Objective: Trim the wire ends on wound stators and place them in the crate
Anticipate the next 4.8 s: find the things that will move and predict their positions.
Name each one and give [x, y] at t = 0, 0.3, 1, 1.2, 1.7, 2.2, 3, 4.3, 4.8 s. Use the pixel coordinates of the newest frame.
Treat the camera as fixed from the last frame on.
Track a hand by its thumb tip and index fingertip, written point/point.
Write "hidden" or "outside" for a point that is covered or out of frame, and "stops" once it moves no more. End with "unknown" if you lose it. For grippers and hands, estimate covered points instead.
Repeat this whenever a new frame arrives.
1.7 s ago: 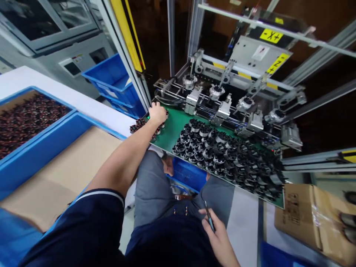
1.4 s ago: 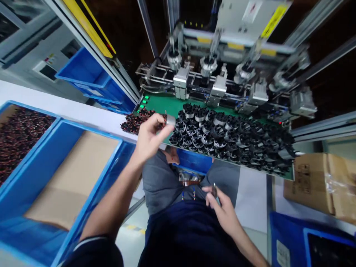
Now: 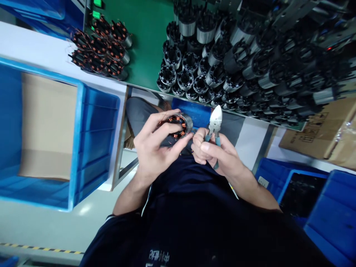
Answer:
blue-handled wire cutters: [215, 128] [230, 127] [198, 142] [200, 140] [214, 137] [189, 144] [210, 157] [240, 136] [198, 148]
copper-wound stator: [179, 126] [176, 126] [181, 125] [174, 121] [38, 145] [75, 159] hidden hidden hidden
copper-wound stator: [118, 70] [118, 70] [118, 70] [118, 70] hidden hidden [110, 64] [183, 136] [176, 129]
left hand: [192, 135]/[182, 133] [177, 132]/[180, 131] [185, 134]/[183, 135] [179, 126]/[180, 129] [52, 145]/[55, 144] [72, 161]/[91, 159] [118, 70]/[114, 70] [182, 147]/[184, 148] [185, 139]/[184, 128]
right hand: [200, 144]/[200, 148] [214, 144]/[214, 149] [191, 148]/[190, 149] [193, 147]/[187, 148] [204, 145]/[207, 140] [182, 151]/[183, 145] [204, 157]/[200, 151] [211, 153]/[212, 153] [194, 156]/[188, 153]

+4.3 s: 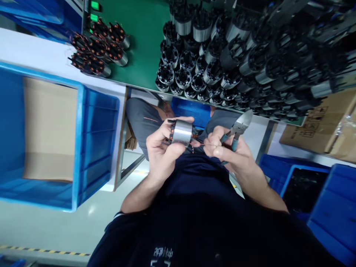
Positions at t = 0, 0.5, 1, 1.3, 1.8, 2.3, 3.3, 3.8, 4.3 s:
blue-handled wire cutters: [238, 130] [197, 144] [193, 140] [217, 130] [187, 146] [180, 149] [241, 141] [228, 133] [242, 122]
copper-wound stator: [181, 132] [175, 126] [176, 125] [78, 123] [74, 137] [67, 153] hidden hidden hidden
copper-wound stator: [118, 55] [118, 55] [118, 55] [118, 55] [118, 55] [118, 55] [170, 116] [182, 134] [183, 125]
left hand: [181, 142]/[183, 145] [183, 135]/[182, 124] [185, 132]/[183, 124] [88, 129]/[81, 115] [79, 134]/[81, 135] [71, 147]/[84, 148] [193, 131]/[171, 128] [202, 148]/[189, 138] [183, 141]/[187, 140]
right hand: [209, 148]/[210, 149] [194, 152]/[187, 149] [190, 149]/[185, 149] [210, 136]/[202, 132] [180, 152]/[182, 148] [172, 154]/[175, 150] [212, 140]/[209, 133] [191, 138]/[191, 137] [217, 143]/[220, 148]

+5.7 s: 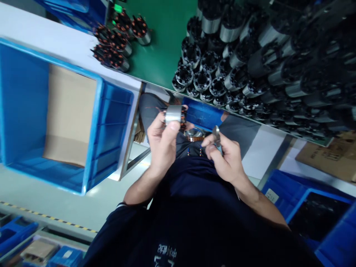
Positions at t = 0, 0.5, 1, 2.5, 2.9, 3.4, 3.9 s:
blue-handled wire cutters: [217, 139] [219, 143] [199, 148] [256, 144] [247, 141] [265, 149] [225, 166]
copper-wound stator: [175, 116] [65, 116] [84, 132] hidden hidden hidden hidden
copper-wound stator: [141, 30] [141, 30] [141, 30] [198, 152] [198, 147] [194, 136] [187, 129]
left hand: [177, 121]/[181, 118] [75, 116]/[80, 118] [87, 127]/[97, 134] [216, 166]/[207, 160] [215, 158]/[204, 154] [201, 155]/[191, 149] [188, 141]/[190, 135]
right hand: [209, 145]/[203, 147] [209, 151]/[211, 148] [189, 155]/[192, 151] [213, 152]/[207, 136] [209, 156]/[212, 156] [234, 175]/[235, 174] [214, 163]/[207, 157]

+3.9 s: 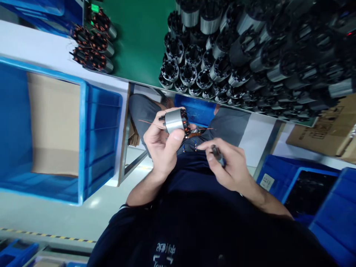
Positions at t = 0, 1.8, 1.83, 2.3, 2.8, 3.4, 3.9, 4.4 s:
blue-handled wire cutters: [217, 154] [192, 146] [191, 148] [196, 154] [200, 151] [251, 143] [233, 128] [245, 131]
copper-wound stator: [176, 122] [82, 123] [80, 124] hidden hidden hidden hidden hidden
copper-wound stator: [103, 64] hidden hidden [94, 60] [102, 54] [195, 140] [191, 138] [184, 129]
left hand: [176, 132]/[180, 128] [83, 119]/[90, 130] [78, 117]/[87, 126] [100, 73]/[101, 63] [90, 64]/[101, 66] [221, 155]/[201, 143] [205, 145]/[195, 143] [183, 141]/[190, 140]
right hand: [207, 153]/[199, 148] [187, 153]/[185, 146] [187, 153]/[184, 146] [191, 157]/[186, 149] [195, 154]/[190, 149] [205, 146]/[207, 133] [202, 142]/[205, 142] [216, 147]/[218, 150]

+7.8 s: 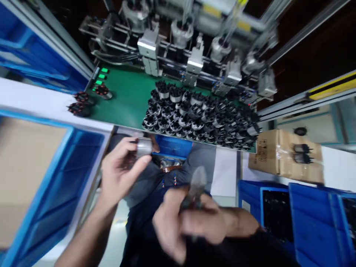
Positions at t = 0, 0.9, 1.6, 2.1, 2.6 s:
blue-handled wire cutters: [195, 193] [199, 166] [193, 161] [195, 156] [176, 173]
copper-wound stator: [143, 148] [166, 169] [163, 161] [156, 159] [155, 157]
left hand: [152, 156]/[146, 153] [180, 183]/[173, 170] [172, 168]/[168, 167] [157, 165]/[160, 168] [162, 163]/[164, 158]
right hand: [177, 229]/[169, 242] [174, 172]/[172, 164] [171, 168]/[173, 168] [183, 169]/[185, 173] [171, 179]/[166, 177]

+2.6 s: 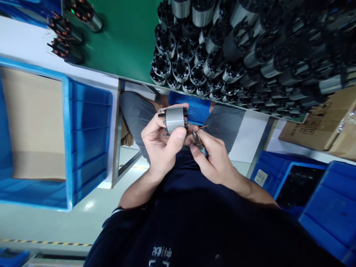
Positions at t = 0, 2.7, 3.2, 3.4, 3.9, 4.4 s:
blue-handled wire cutters: [199, 142] [186, 144] [205, 143] [233, 132] [241, 130] [228, 118]
copper-wound stator: [175, 120] hidden [59, 88] stops
copper-wound stator: [86, 14] [86, 14] [96, 25] [155, 94] [181, 132] [169, 116]
left hand: [184, 130]/[184, 122] [35, 44]/[15, 21] [106, 26]/[104, 33] [175, 103]/[156, 105] [198, 140]/[190, 134] [189, 135]/[174, 127]
right hand: [193, 148]/[186, 145] [184, 153]/[177, 142] [197, 145]/[191, 143] [208, 130]/[201, 125] [190, 137]/[191, 132] [204, 144]/[209, 145]

